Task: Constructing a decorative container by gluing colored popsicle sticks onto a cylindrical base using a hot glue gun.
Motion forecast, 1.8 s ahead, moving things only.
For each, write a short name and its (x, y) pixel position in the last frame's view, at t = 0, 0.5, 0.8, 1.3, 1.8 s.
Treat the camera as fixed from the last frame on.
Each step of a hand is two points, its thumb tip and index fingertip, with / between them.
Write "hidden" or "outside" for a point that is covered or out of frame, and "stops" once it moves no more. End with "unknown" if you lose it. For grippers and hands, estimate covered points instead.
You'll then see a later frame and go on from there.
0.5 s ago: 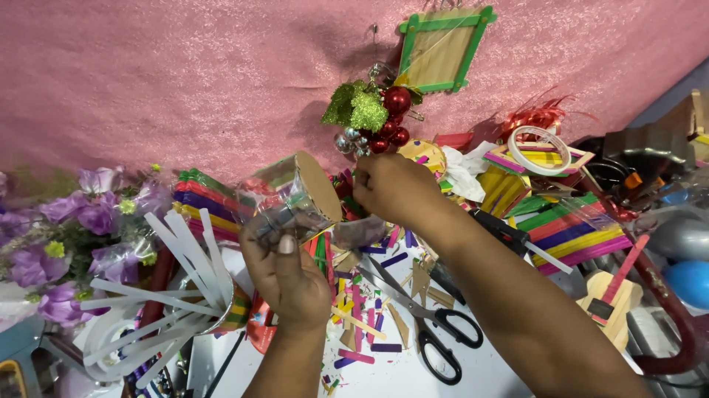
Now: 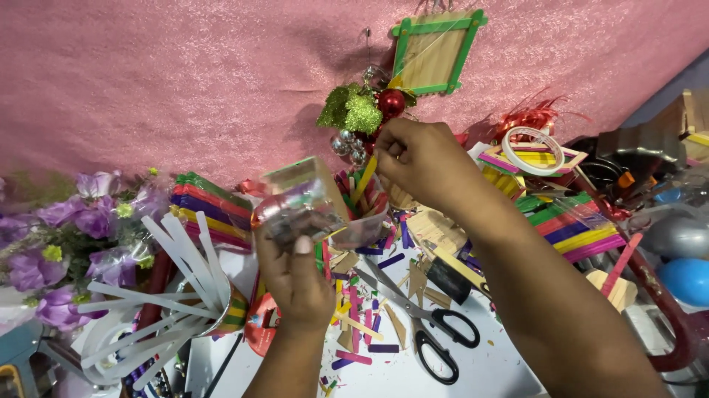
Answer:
clear cylindrical container with cardboard base and colored sticks: (299, 203) (307, 193) (301, 191) (306, 189) (296, 181)
left hand: (305, 241)/(295, 214) (314, 224)/(297, 200) (307, 220)/(266, 184) (309, 216)/(269, 179) (298, 211)/(258, 183)
right hand: (383, 158)/(380, 158) (354, 179)/(345, 173) (355, 201)/(349, 188) (355, 205)/(351, 188) (361, 189)/(350, 181)

